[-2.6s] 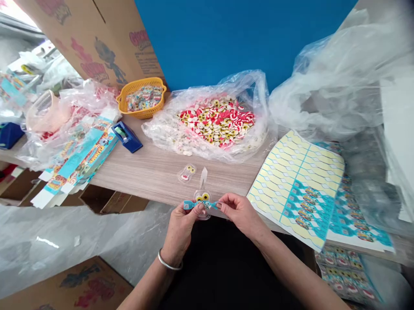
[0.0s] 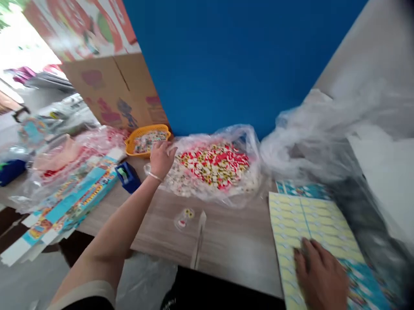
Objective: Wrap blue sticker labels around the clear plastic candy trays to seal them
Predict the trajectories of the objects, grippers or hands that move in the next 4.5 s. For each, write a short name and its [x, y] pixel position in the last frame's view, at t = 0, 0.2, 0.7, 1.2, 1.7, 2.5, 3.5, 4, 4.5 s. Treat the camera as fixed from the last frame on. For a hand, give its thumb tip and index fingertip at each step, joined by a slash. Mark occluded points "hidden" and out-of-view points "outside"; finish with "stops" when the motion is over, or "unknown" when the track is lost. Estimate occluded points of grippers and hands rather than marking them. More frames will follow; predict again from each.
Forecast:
clear plastic candy tray: [184, 219] [189, 217] [221, 238] [239, 242] stops
yellow sheet of blue stickers: [313, 251] [320, 258] [316, 251] [321, 253] [325, 251] [311, 245] [310, 245] [307, 242] [328, 258]
blue sticker label: hidden hidden hidden hidden hidden hidden [339, 298] outside [301, 264]
left hand: [176, 151]/[172, 151] [192, 206]/[190, 202] [222, 246]/[216, 230] [279, 256]/[277, 233] outside [324, 303]/[311, 274] outside [319, 305]/[324, 308] [292, 272]/[289, 281]

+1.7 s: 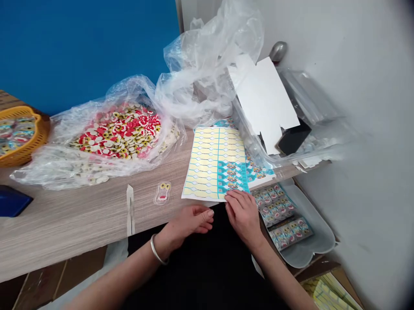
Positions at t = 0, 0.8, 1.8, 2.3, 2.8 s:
yellow sheet of blue stickers: [217, 164] [209, 165] [211, 165] [212, 165] [204, 166]
blue sticker label: hidden hidden [226, 187] [250, 189] [191, 180]
left hand: [212, 206]/[213, 211] [211, 195]/[210, 183] [228, 230]/[223, 243] [219, 198]/[223, 197] [182, 189]/[185, 196]
right hand: [228, 203]/[223, 199] [216, 199]/[214, 197] [226, 186]/[223, 189] [261, 193]/[261, 189] [190, 211]/[180, 204]

